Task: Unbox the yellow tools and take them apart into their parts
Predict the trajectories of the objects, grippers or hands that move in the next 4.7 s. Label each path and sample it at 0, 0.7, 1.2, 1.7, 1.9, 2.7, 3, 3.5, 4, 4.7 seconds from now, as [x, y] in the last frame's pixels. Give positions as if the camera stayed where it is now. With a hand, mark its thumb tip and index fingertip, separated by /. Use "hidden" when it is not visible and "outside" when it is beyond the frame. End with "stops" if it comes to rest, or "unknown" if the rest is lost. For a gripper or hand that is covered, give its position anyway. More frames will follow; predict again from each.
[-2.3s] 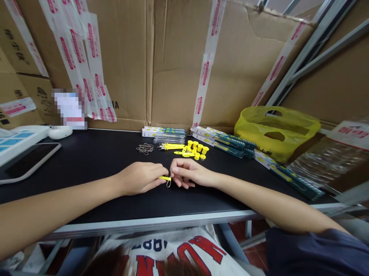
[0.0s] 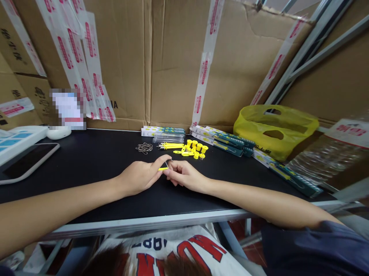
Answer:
yellow plastic rod: [163, 169] [164, 168] [164, 169] [164, 168] [164, 168] [155, 164] [156, 166] [160, 169] [160, 166] [159, 163]
small metal hook: [168, 163] [168, 161] [168, 162] [167, 161] [167, 162] hidden hidden [169, 154] [145, 147] hidden
left hand: [161, 171]/[168, 158] [160, 171]/[158, 173] [160, 171]/[156, 174] [161, 170]/[157, 174] [160, 167]/[156, 170] [158, 168]/[158, 166] [158, 169]/[160, 167] [159, 173]/[161, 171] [154, 172]/[162, 168] [152, 172]/[163, 161]
right hand: [163, 173]/[172, 179] [162, 176]/[174, 178] [163, 176]/[175, 178] [164, 173]/[176, 176] [166, 175]/[176, 179] [179, 157]/[185, 158] [190, 145]/[189, 140] [170, 158]/[174, 158] [145, 148]/[151, 147] [165, 166]/[167, 170]

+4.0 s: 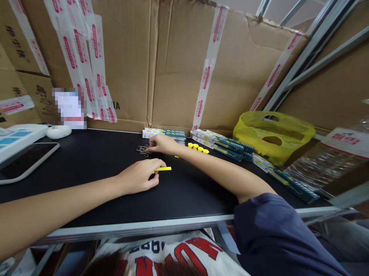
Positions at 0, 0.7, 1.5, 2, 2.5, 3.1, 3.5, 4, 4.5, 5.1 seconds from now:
yellow plastic rod: [162, 169] [161, 166] [159, 169] [155, 170] [158, 169] [159, 169] [160, 170] [163, 172] [172, 161] [175, 142]
yellow plastic end cap: hidden [154, 168] [163, 168] [169, 168] [197, 142] [191, 145] [191, 145] hidden hidden hidden
left hand: [157, 175]/[165, 171] [154, 175]/[166, 164] [160, 170]/[168, 159] [163, 171]/[163, 165] [163, 171]/[163, 170] [162, 173]/[163, 171] [157, 174]/[163, 170] [164, 175]/[168, 171] [162, 168]/[164, 164] [161, 170]/[165, 166]
right hand: [147, 151]/[153, 149] [168, 169]/[170, 173] [167, 176]/[165, 163] [168, 176]/[167, 168] [198, 146]/[195, 142] [201, 154]/[196, 152] [201, 154]/[194, 153] [183, 158]/[180, 160] [182, 156]/[186, 163] [184, 142]/[187, 144]

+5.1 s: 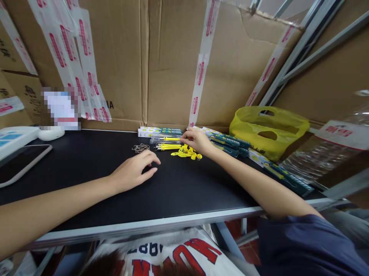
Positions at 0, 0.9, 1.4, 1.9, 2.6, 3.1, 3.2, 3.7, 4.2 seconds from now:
long white and teal box: [160, 130] [160, 130] [160, 130] [160, 130] [162, 129] [162, 128] [162, 125] [165, 114] [162, 139]
left hand: [155, 168]/[160, 164] [156, 172]/[159, 173] [156, 173]/[158, 175] [157, 172]/[159, 175] [166, 159]/[173, 154] [166, 148]/[168, 147] [165, 147]/[167, 147] [164, 150]/[165, 146] [144, 147]/[142, 133]
right hand: [179, 139]/[182, 142] [175, 133]/[176, 133] [177, 134]/[174, 131] [178, 136]/[175, 131] [177, 136]/[175, 131] [178, 130]/[175, 125] [178, 126]/[174, 120] [182, 122]/[182, 115] [193, 146]/[193, 138]

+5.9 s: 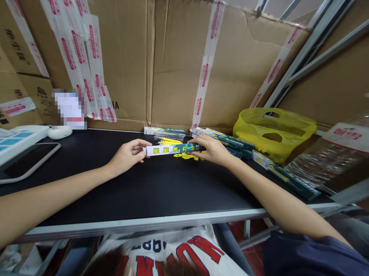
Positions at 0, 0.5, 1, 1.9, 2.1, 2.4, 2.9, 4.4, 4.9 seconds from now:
long white and teal box: [173, 150] [175, 149] [176, 145] [174, 146] [174, 146] [172, 147] [179, 144] [221, 122] [227, 128]
yellow spring scale: hidden hidden hidden hidden hidden hidden [153, 152] [161, 140] [166, 144]
left hand: [148, 153]/[151, 147] [146, 151]/[151, 144] [147, 149]/[149, 149] [148, 150]/[149, 140] [148, 151]/[149, 144] [143, 151]/[145, 147] [142, 154]/[151, 147] [143, 142]/[143, 140] [147, 144]/[147, 143]
right hand: [192, 153]/[188, 144] [193, 152]/[187, 142] [194, 150]/[190, 141] [194, 152]/[188, 143] [193, 152]/[189, 142] [193, 151]/[189, 140] [201, 144]/[197, 134] [230, 130]/[233, 125] [239, 134]/[244, 131]

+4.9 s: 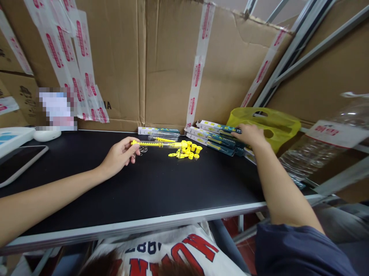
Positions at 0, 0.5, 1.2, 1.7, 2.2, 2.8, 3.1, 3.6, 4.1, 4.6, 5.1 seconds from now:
yellow spring scale: [160, 144] [161, 147] [156, 156] [165, 166] [157, 166] [157, 163] [157, 162] [157, 165] stops
left hand: [141, 145]/[141, 144] [142, 147]/[142, 146] [141, 149]/[138, 158] [155, 183]/[166, 171] [150, 171]/[159, 164] [150, 167]/[160, 160] stops
right hand: [231, 133]/[235, 129] [208, 128]/[206, 130] [174, 160]/[176, 157] [167, 168]/[167, 165] [170, 161]/[167, 160] [173, 158]/[174, 168] [172, 164]/[176, 165] [173, 168]/[176, 167] [173, 170]/[176, 168] [174, 167]/[175, 169] [172, 172]/[177, 166]

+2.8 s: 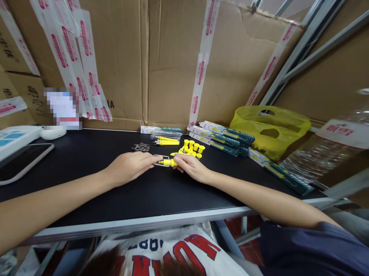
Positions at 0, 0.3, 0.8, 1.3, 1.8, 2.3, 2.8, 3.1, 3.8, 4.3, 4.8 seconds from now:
right hand: [175, 157]/[176, 167] [174, 163]/[178, 165] [175, 167]/[178, 166] [175, 169]/[178, 167] [175, 166]/[177, 168] [174, 171]/[178, 165] [175, 171]/[176, 164] [175, 167]/[177, 167] [175, 167]/[177, 168] [174, 169]/[177, 166] [174, 171]/[177, 166]

